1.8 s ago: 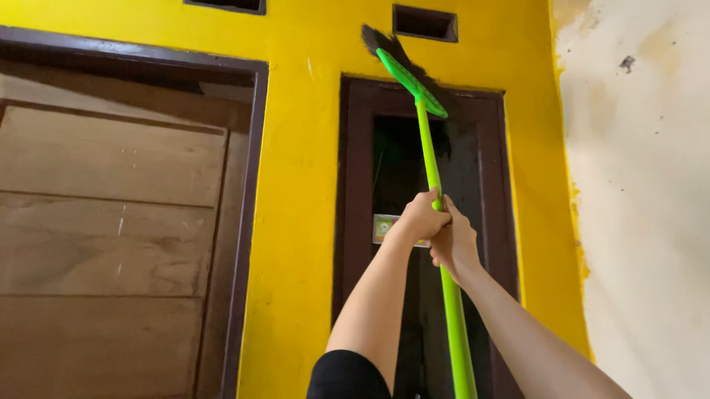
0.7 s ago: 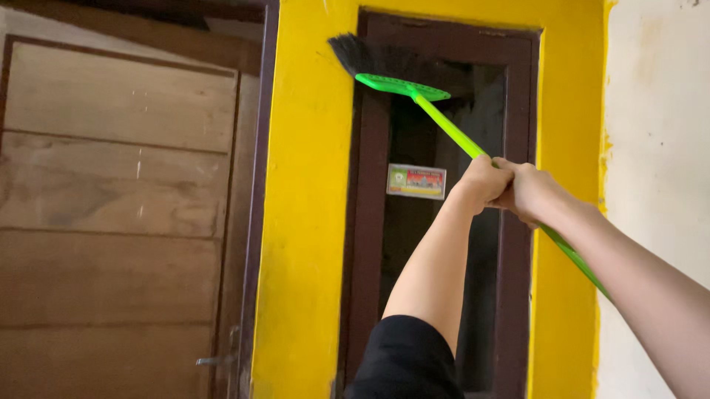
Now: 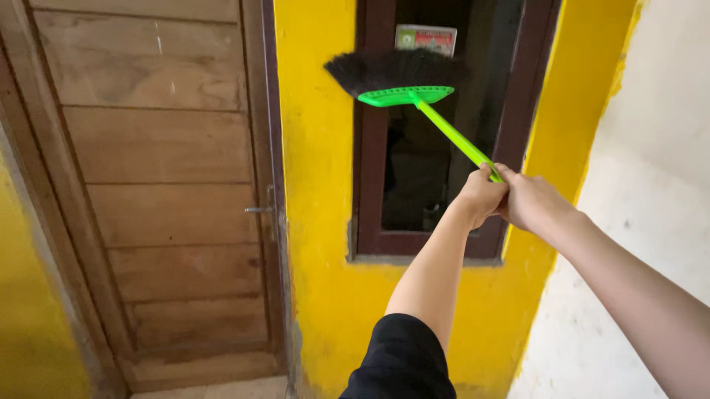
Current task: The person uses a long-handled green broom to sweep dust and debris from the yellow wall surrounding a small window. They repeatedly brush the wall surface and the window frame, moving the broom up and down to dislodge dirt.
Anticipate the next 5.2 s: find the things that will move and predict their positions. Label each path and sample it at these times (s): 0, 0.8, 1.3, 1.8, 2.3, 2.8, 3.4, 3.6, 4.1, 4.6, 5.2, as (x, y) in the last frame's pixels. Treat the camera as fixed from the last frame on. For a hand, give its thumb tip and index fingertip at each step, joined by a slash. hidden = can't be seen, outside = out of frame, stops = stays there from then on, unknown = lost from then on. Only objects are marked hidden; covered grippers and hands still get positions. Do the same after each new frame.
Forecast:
long-handled green broom: (474, 154) (461, 269) (442, 219) (438, 319) (450, 256) (450, 343) (446, 309) (436, 341) (448, 308) (446, 350) (496, 339)
left hand: (507, 185)/(486, 166) (507, 302)/(507, 302) (472, 247)/(459, 231) (474, 352)/(473, 347) (485, 295)/(466, 275) (483, 372)/(475, 362) (478, 340)/(465, 328) (468, 366)/(459, 356) (479, 344)/(460, 325) (482, 386)/(469, 372) (543, 374)/(519, 360)
right hand: (495, 207)/(498, 165) (494, 323)/(504, 313) (456, 270)/(457, 232) (462, 367)/(457, 342) (474, 310)/(471, 275) (480, 395)/(471, 355) (468, 355)/(468, 342) (458, 374)/(455, 362) (479, 358)/(469, 325) outside/(469, 370) (538, 385)/(523, 359)

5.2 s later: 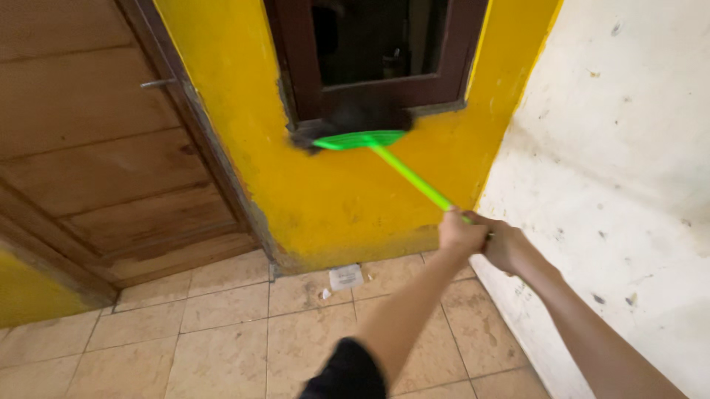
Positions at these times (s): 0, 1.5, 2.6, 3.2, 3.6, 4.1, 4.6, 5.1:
long-handled green broom: (439, 199) (457, 187) (581, 175) (577, 192) (617, 71) outside outside outside
left hand: (486, 227)/(464, 216) (513, 206)/(493, 200) (633, 213)/(591, 192) (623, 230)/(583, 208) (644, 142)/(606, 90) outside outside outside
right hand: (480, 240)/(468, 215) (521, 217)/(498, 202) (644, 227)/(612, 194) (615, 238)/(602, 210) (620, 164)/(634, 120) outside outside outside

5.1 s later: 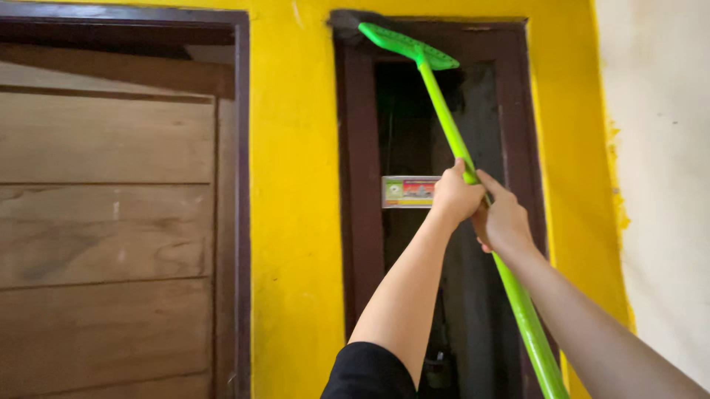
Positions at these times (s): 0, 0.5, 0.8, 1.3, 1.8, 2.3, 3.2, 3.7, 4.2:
long-handled green broom: (459, 150) (483, 149) (442, 143) (495, 149) (498, 150) (523, 132) (545, 180) (552, 226) outside
left hand: (480, 185)/(456, 157) (489, 188)/(478, 162) (464, 178)/(446, 154) (499, 183)/(487, 159) (512, 182)/(503, 165) (537, 167)/(528, 153) (558, 207)/(547, 190) (582, 262)/(572, 246) outside
right hand: (475, 203)/(478, 171) (491, 176)/(479, 162) (467, 185)/(463, 161) (508, 172)/(495, 167) (512, 185)/(510, 175) (540, 167)/(538, 160) (552, 217)/(559, 194) (591, 277)/(581, 245) outside

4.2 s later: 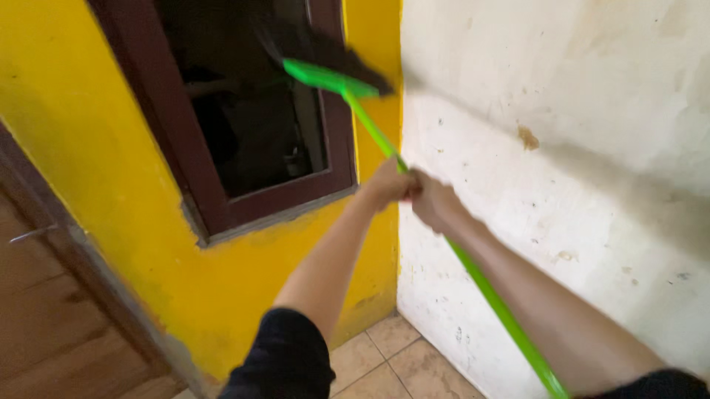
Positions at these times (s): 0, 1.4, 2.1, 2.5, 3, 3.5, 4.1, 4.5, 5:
long-handled green broom: (386, 147) outside outside outside (238, 110) (301, 268) (276, 248) (271, 290) (329, 239)
left hand: (416, 187)/(410, 174) outside outside outside (287, 183)/(288, 151) (339, 289)/(339, 290) (317, 273)/(318, 270) (325, 307)/(325, 304) (369, 256)/(371, 257)
right hand: (418, 193)/(405, 175) outside outside outside (303, 183)/(295, 148) (360, 313)/(343, 284) (338, 295)/(324, 270) (348, 304)/(329, 292) (394, 264)/(373, 249)

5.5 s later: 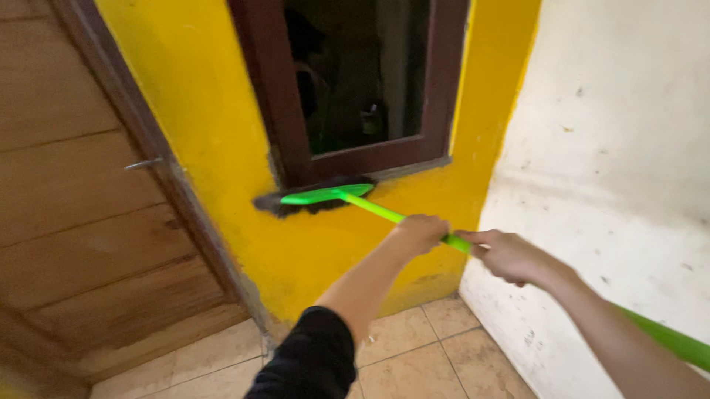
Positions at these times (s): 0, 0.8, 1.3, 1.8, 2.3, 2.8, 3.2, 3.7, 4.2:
long-handled green broom: (393, 216) (465, 188) (503, 205) (543, 191) (513, 24) outside outside outside outside
left hand: (439, 242)/(441, 241) (508, 216)/(511, 219) (549, 228)/(551, 232) (584, 229)/(586, 231) (533, 97)/(527, 98) outside outside outside outside
right hand: (479, 250)/(459, 234) (556, 233)/(538, 215) (613, 253)/(583, 224) (643, 268)/(625, 239) (553, 134)/(558, 121) outside outside outside outside

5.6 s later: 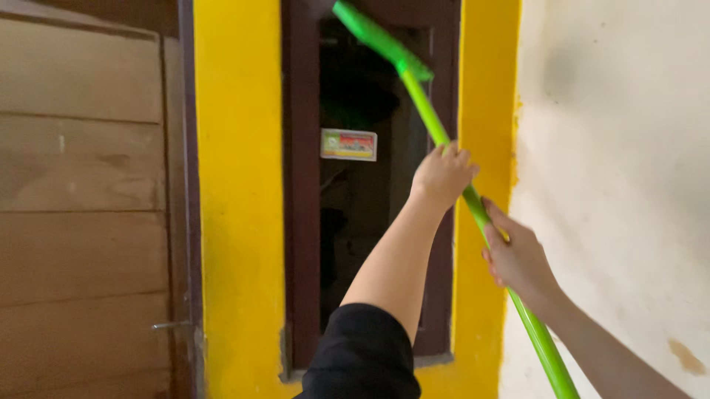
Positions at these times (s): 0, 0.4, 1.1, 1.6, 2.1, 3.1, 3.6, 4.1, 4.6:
long-handled green broom: (438, 133) (432, 92) (349, 161) (357, 320) (380, 306) (390, 95) (381, 73) (404, 76) (397, 57)
left hand: (461, 182)/(467, 173) (439, 143)/(446, 115) (376, 199)/(379, 184) (397, 366)/(399, 348) (423, 353)/(424, 340) (413, 134)/(420, 118) (404, 109)/(411, 100) (422, 111)/(428, 105) (413, 99)/(420, 90)
right hand: (486, 227)/(482, 201) (445, 134)/(439, 135) (397, 221)/(392, 197) (432, 383)/(415, 355) outside/(460, 367) (421, 149)/(421, 127) (408, 128)/(408, 105) (421, 126)/(420, 109) (417, 125)/(416, 98)

